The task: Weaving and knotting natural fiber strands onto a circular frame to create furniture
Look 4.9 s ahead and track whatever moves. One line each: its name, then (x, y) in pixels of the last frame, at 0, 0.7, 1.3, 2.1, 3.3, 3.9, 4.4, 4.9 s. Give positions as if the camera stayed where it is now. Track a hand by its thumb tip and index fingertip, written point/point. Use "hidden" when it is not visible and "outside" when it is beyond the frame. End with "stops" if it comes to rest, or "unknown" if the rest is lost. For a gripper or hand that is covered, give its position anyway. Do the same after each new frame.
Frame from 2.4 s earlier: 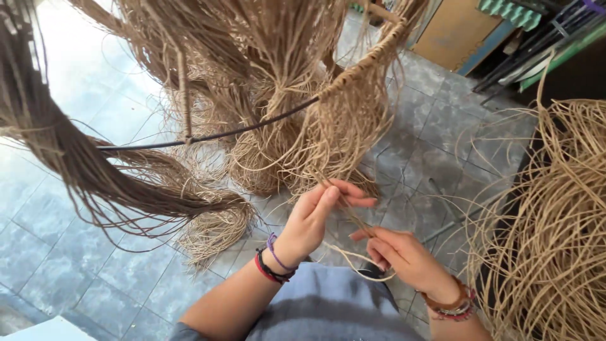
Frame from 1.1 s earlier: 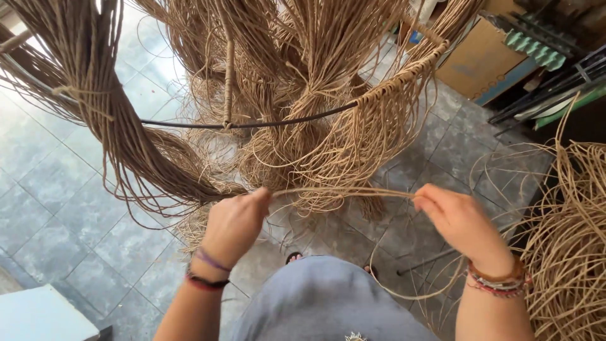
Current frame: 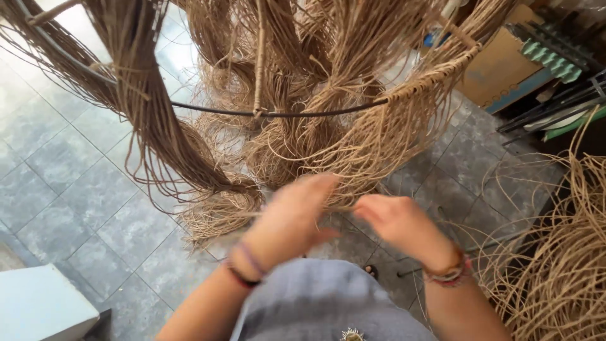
tan fiber strand: (345, 209) (335, 194) (339, 140) (366, 161) (351, 147) (340, 154) (354, 162) (352, 154)
left hand: (341, 234)/(336, 177) (307, 186)/(307, 187) (317, 175)/(314, 143) (345, 170)/(337, 180) (349, 159)/(344, 158) (327, 193)/(333, 187) (335, 209)/(341, 197) (323, 146)/(309, 122)
right hand: (360, 210)/(357, 213) (365, 200)/(369, 208) (375, 156)/(368, 149) (368, 153)/(358, 145) (358, 159)/(351, 159) (354, 152)/(352, 148) (352, 152)/(351, 148) (347, 154)/(345, 151)

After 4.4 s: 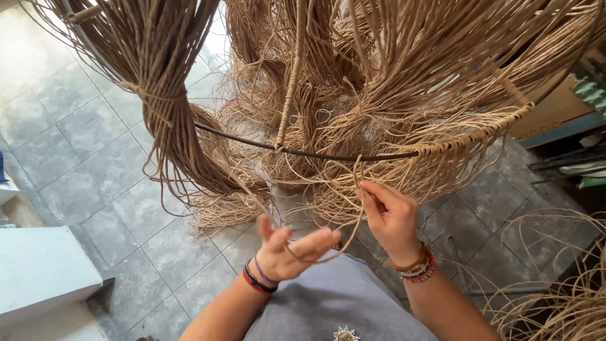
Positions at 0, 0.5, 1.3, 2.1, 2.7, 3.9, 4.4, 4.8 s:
tan fiber strand: (360, 204) (360, 194) (361, 189) (359, 192) (365, 187) (357, 185) (350, 191) (343, 180)
left hand: (332, 248)/(339, 240) (330, 183)/(320, 155) (365, 189)/(365, 163) (364, 194)/(381, 147) (303, 210)/(305, 210) (301, 105)/(307, 144) (314, 169)/(338, 201) (346, 258)/(371, 252)
right hand: (359, 192)/(360, 186) (354, 193)/(353, 189) (369, 197)/(360, 192) (366, 200)/(360, 196) (374, 199)/(369, 194) (365, 196)/(358, 206) (357, 198)/(344, 211) (344, 193)/(331, 199)

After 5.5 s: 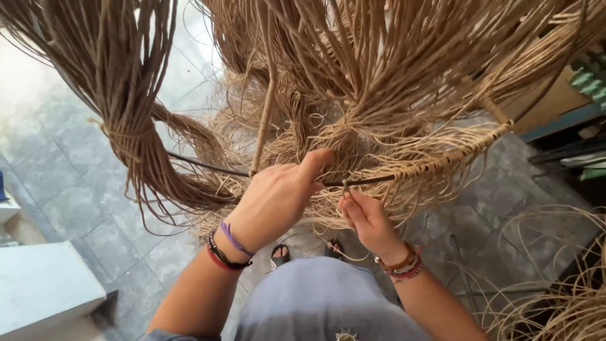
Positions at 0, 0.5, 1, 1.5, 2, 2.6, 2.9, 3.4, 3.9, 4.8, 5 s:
tan fiber strand: (346, 189) (373, 214) (383, 242) (406, 275) hidden hidden hidden hidden hidden hidden hidden
left hand: (319, 185)/(329, 155) (373, 190)/(373, 186) (377, 181)/(371, 162) (362, 233)/(378, 210) outside outside outside outside outside outside outside
right hand: (345, 199)/(343, 215) (358, 210)/(344, 223) (409, 231)/(404, 229) (442, 311)/(454, 316) outside outside outside outside outside outside outside

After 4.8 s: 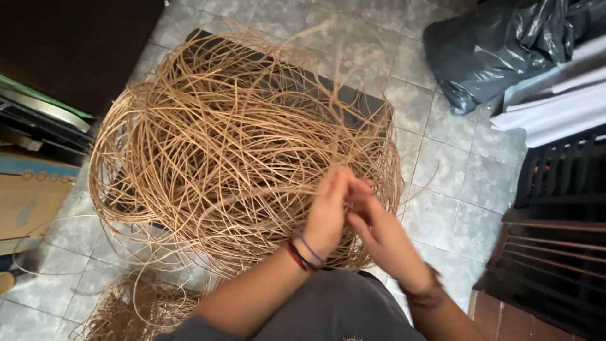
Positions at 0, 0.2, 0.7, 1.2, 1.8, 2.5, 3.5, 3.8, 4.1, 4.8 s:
tan fiber strand: (339, 166) (343, 200) (344, 188) (343, 181) (322, 197) (331, 211) (344, 191) (332, 213) (333, 210) (346, 197)
left hand: (344, 172)/(356, 185) (322, 161)/(339, 172) (334, 169)/(349, 180) (335, 168)/(348, 175) (290, 147)/(302, 148) (307, 153)/(321, 158) (339, 188)/(353, 185) (315, 186)/(331, 185) (310, 175)/(321, 170) (315, 187)/(326, 193)
right hand: (350, 217)/(347, 198) (355, 217)/(361, 227) (351, 208)/(349, 211) (350, 220)/(345, 218) (354, 234)/(361, 247) (350, 235)/(348, 226) (358, 208)/(351, 208) (344, 236)/(350, 247) (346, 256)/(355, 248) (373, 206)/(364, 217)

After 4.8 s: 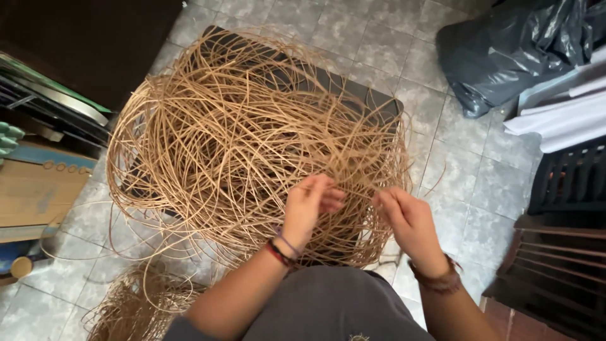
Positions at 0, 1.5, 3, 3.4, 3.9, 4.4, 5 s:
tan fiber strand: (355, 185) (329, 218) outside outside outside outside outside
left hand: (324, 176)/(335, 183) (304, 187)/(317, 171) outside outside outside outside outside
right hand: (382, 195)/(372, 206) (356, 243)/(355, 249) outside outside outside outside outside

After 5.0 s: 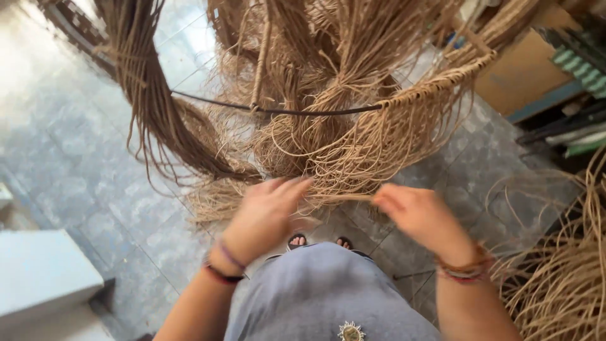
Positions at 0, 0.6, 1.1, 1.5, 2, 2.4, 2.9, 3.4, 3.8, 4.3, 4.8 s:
tan fiber strand: (343, 197) (356, 197) (323, 174) (311, 157) (297, 110) (331, 119) (338, 126) (339, 131) (336, 137) (334, 140) (338, 143)
left hand: (293, 212)/(317, 177) (364, 223)/(361, 165) (282, 175)/(282, 175) (269, 153)/(270, 156) (316, 175)/(319, 169) (321, 124)/(321, 120) (343, 137)/(341, 144) (337, 152)/(334, 144) (348, 169)/(339, 170) (348, 146)/(344, 146) (349, 173)/(348, 180)
right hand: (378, 202)/(382, 207) (353, 206)/(368, 210) (361, 177)/(372, 186) (357, 169)/(354, 173) (351, 127)/(341, 115) (342, 126)/(345, 97) (340, 161)/(344, 160) (345, 143)/(342, 147) (345, 142)/(344, 148) (344, 155)/(342, 150) (348, 148)/(343, 142)

